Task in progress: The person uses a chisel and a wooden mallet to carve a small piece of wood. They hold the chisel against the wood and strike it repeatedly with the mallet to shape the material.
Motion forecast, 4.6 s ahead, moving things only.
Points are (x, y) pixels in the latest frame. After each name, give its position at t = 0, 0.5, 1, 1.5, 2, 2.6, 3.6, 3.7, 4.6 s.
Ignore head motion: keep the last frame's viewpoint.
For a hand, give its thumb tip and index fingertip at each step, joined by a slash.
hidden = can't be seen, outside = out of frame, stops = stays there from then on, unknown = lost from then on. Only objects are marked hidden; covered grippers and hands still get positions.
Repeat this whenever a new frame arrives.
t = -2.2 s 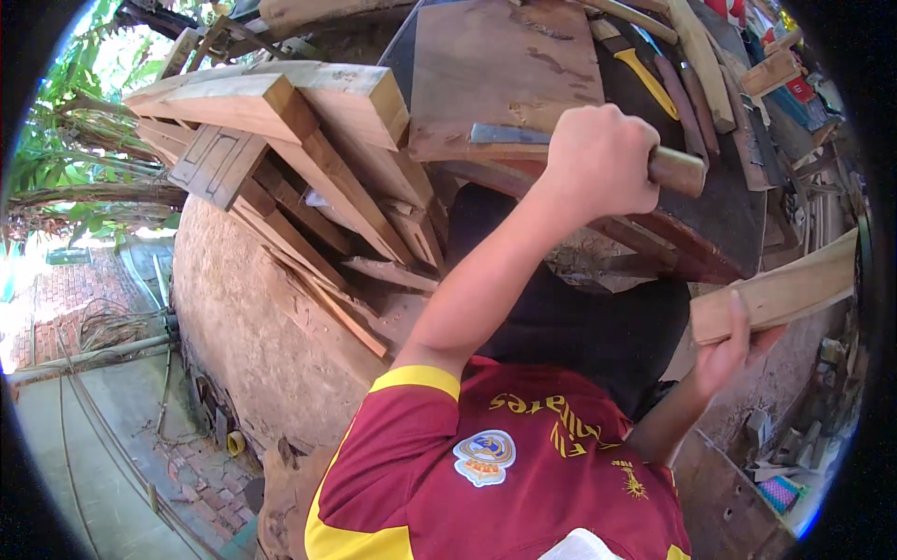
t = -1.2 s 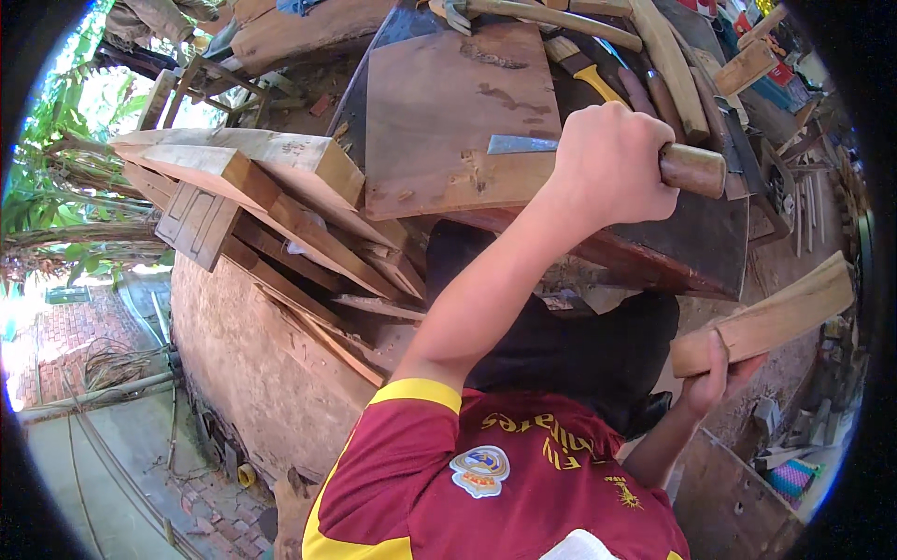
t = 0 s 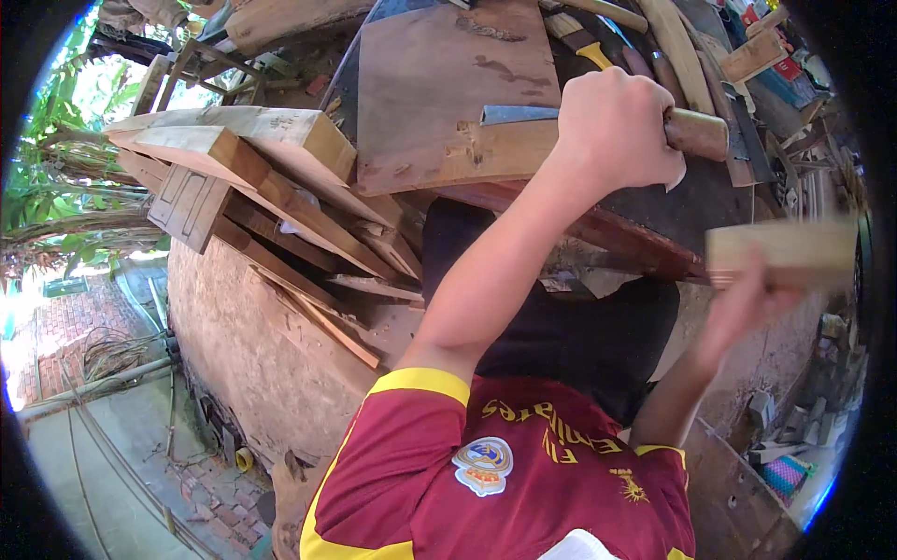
wood-handled steel chisel: (551, 113) (526, 114) (529, 131) (530, 132) (545, 131) (534, 135) (510, 123) (522, 128) (531, 123)
wooden block mallet: (782, 255) (793, 277) (786, 295) (802, 305) (798, 275) (731, 188) (777, 250) (776, 258) (793, 206)
left hand: (653, 144)/(644, 126) (637, 131)/(635, 114) (646, 145)/(641, 124) (655, 150)/(650, 122) (657, 153)/(649, 137) (645, 153)/(643, 132) (631, 138)/(628, 115) (641, 146)/(640, 124) (642, 136)/(639, 116)
right hand: (751, 238)/(786, 245) (772, 265)/(804, 268) (760, 292)/(801, 284) (793, 286)/(829, 286) (761, 248)/(807, 261) (696, 264)/(740, 227) (729, 270)/(778, 245) (729, 280)/(781, 255) (739, 245)/(789, 228)

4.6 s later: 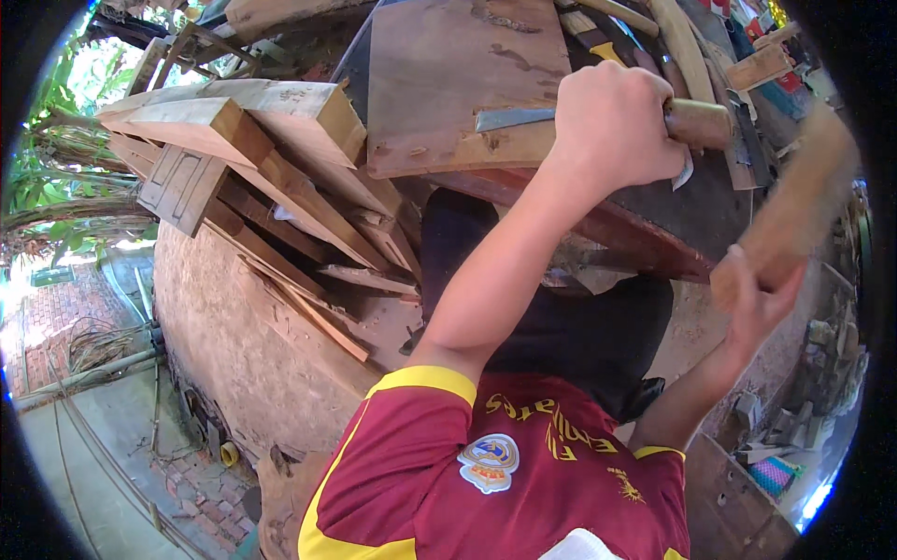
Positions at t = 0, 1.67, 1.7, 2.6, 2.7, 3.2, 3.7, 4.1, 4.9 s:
wood-handled steel chisel: (548, 113) (541, 111) (540, 111) (542, 113) (547, 107) (523, 107) (560, 134) (539, 118) (533, 114)
wooden block mallet: (792, 210) (747, 169) (729, 170) (797, 223) (793, 263) (695, 179) (756, 279) (768, 282) (799, 303)
left hand: (657, 134)/(654, 115) (649, 131)/(643, 113) (647, 133)/(641, 115) (645, 140)/(639, 123) (652, 132)/(646, 116) (623, 142)/(618, 123) (649, 181)/(647, 163) (650, 149)/(646, 133) (655, 127)/(650, 114)
right hand: (741, 245)/(787, 231) (712, 244)/(762, 226) (713, 247)/(761, 225) (749, 255)/(794, 249) (751, 246)/(788, 249) (679, 259)/(728, 221) (713, 310)/(753, 272) (714, 319)/(765, 277) (799, 292)/(828, 290)

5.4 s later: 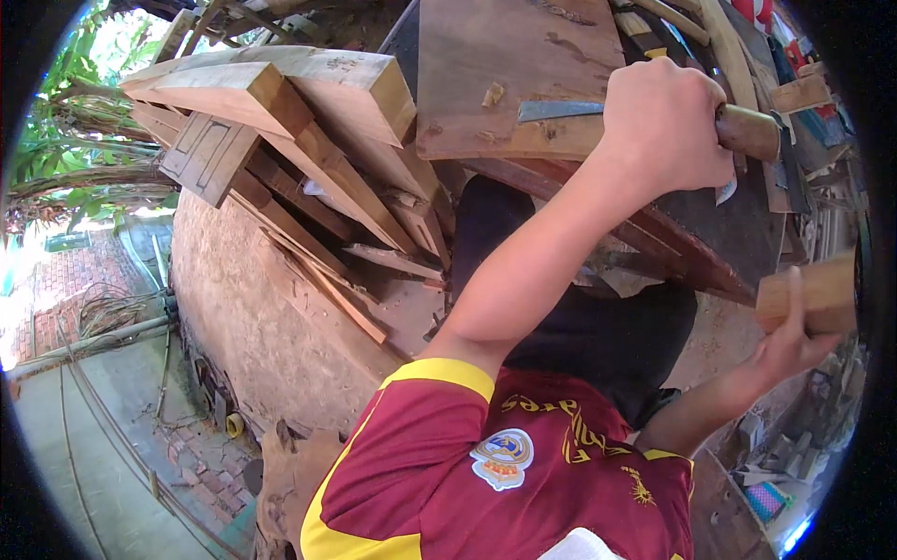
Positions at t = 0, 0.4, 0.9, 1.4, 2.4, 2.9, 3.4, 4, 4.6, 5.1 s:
wood-handled steel chisel: (596, 108) (594, 107) (596, 105) (568, 111) (588, 119) (555, 105) (592, 153) (590, 158) (587, 141) (572, 135)
wooden block mallet: (810, 297) (810, 279) (797, 276) (802, 305) (812, 291) (748, 184) (801, 297) (776, 300) (811, 328) (806, 299)
left hand: (709, 143)/(705, 124) (704, 141)/(704, 116) (698, 141)/(689, 118) (675, 148)/(669, 130) (707, 146)/(705, 123) (666, 142)/(663, 123) (698, 202)/(692, 186) (714, 199)/(712, 178) (714, 174)/(709, 153) (693, 178)/(687, 159)
right hand: (799, 269)/(829, 279) (785, 273)/(824, 279) (768, 255)/(808, 259) (782, 288)/(813, 302) (797, 276)/(826, 287) (740, 255)/(789, 231) (756, 304)/(795, 297) (727, 317)/(773, 301) (784, 308)/(817, 316) (761, 295)/(809, 293)

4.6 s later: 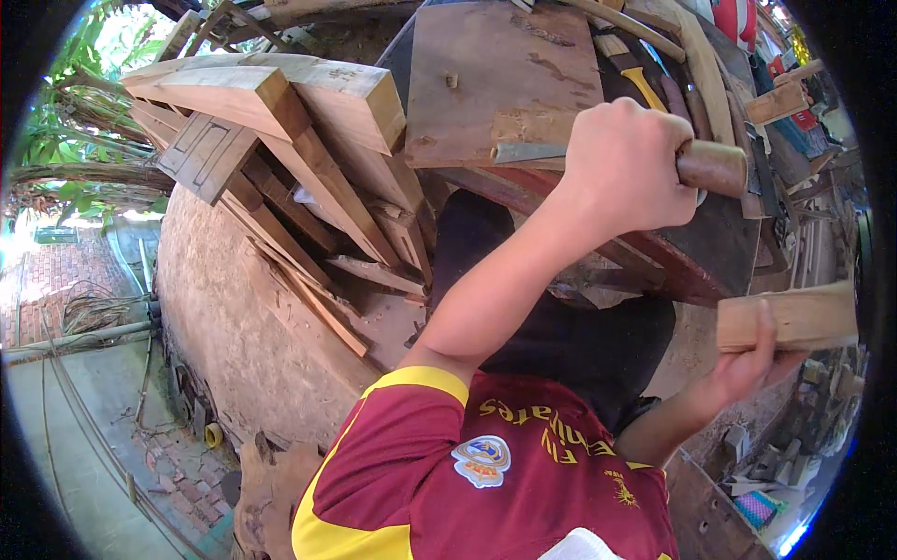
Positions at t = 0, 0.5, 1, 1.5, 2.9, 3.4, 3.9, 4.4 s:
wood-handled steel chisel: (558, 150) (544, 145) (557, 148) (561, 146) (517, 136) (559, 148) (551, 136) (560, 136)
wooden block mallet: (789, 319) (782, 292) (789, 311) (782, 237) (769, 267) (734, 282) (780, 303) (791, 250)
left hand: (678, 175)/(674, 156) (659, 180)/(652, 163) (677, 182)/(671, 162) (667, 177)/(664, 158) (620, 171)/(619, 153) (666, 194)/(658, 179) (667, 155)/(659, 141) (662, 169)/(658, 155)
right hand: (759, 302)/(796, 308) (736, 291)/(785, 287) (751, 292)/(794, 297) (732, 258)/(782, 251) (717, 284)/(764, 281) (676, 311)/(728, 298) (740, 320)/(773, 321) (746, 258)/(790, 259)

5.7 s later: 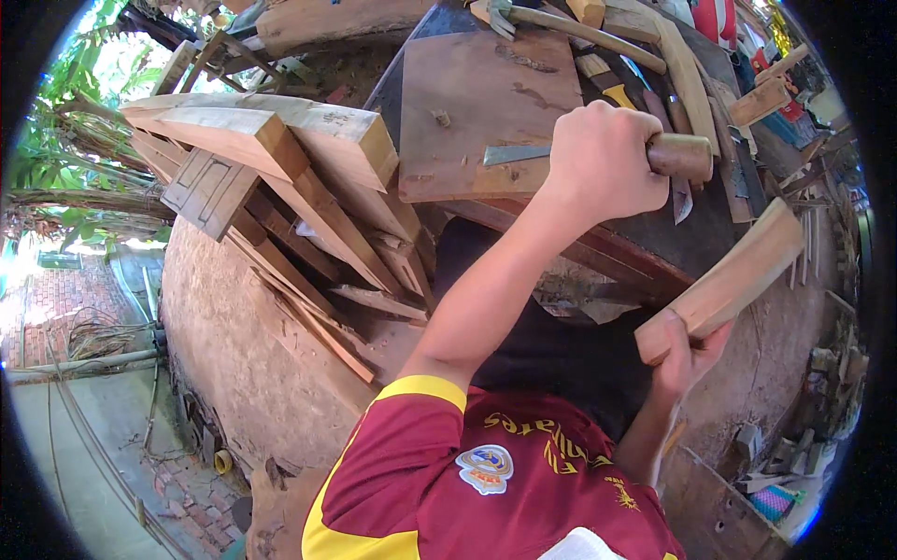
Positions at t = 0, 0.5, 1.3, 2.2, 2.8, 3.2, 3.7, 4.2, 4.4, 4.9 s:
wood-handled steel chisel: (544, 150) (526, 147) (537, 142) (494, 139) (539, 154) (538, 151) (530, 152) stops
wooden block mallet: (726, 286) (723, 176) (722, 189) (762, 236) (755, 263) (791, 288) (791, 291) (789, 233) (723, 179) (745, 202)
left hand: (650, 164)/(647, 146) (644, 155)/(638, 132) (641, 154)/(638, 135) (601, 154)/(591, 142) (644, 167)/(638, 153) (646, 155)/(637, 147) (644, 149)/(636, 136) (644, 163)/(633, 149) (639, 145)/(632, 130) (637, 156)/(630, 142)
right hand: (677, 315)/(726, 293) (707, 256)/(758, 226) (693, 270)/(742, 230) (709, 264)/(755, 250) (704, 298)/(753, 279) (754, 294)/(798, 283) (760, 294)/(806, 284) (736, 268)/(789, 252) (701, 260)/(757, 232) (703, 274)/(750, 245)

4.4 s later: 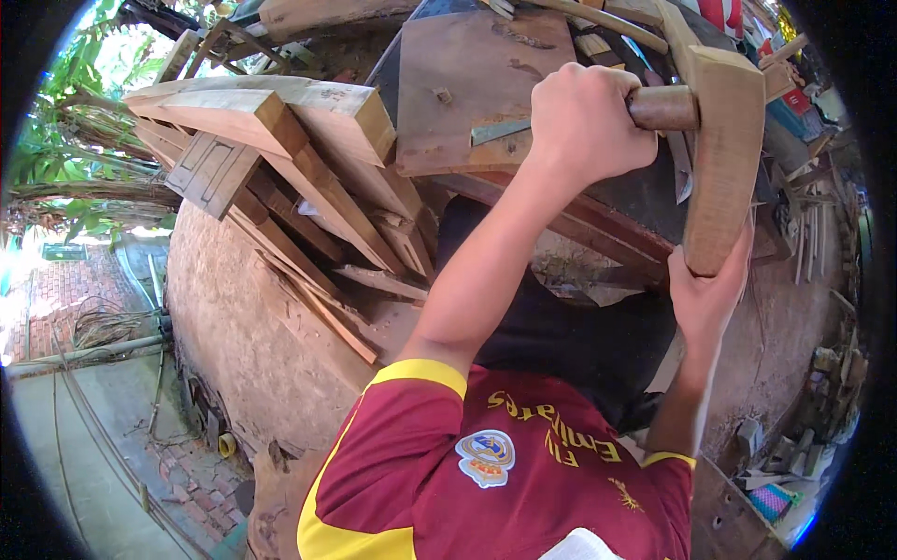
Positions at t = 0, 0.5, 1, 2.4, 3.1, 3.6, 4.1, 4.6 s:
wood-handled steel chisel: (524, 125) (525, 128) (529, 127) (532, 133) (526, 136) (534, 136) (526, 152) (538, 152)
wooden block mallet: (726, 157) (749, 182) (789, 256) (803, 197) (777, 194) (723, 180) (767, 243) (792, 241)
left hand: (638, 118)/(630, 104) (637, 130)/(630, 116) (630, 141)/(624, 128) (642, 134)/(633, 123) (636, 139)/(629, 125) (623, 145)/(619, 129) (630, 181)/(624, 168) (651, 174)/(644, 159)
right hand: (704, 239)/(762, 213) (707, 255)/(756, 227) (721, 267)/(769, 250) (738, 240)/(784, 220) (721, 243)/(776, 218) (694, 257)/(746, 231) (710, 277)/(766, 268) (740, 275)/(796, 266)

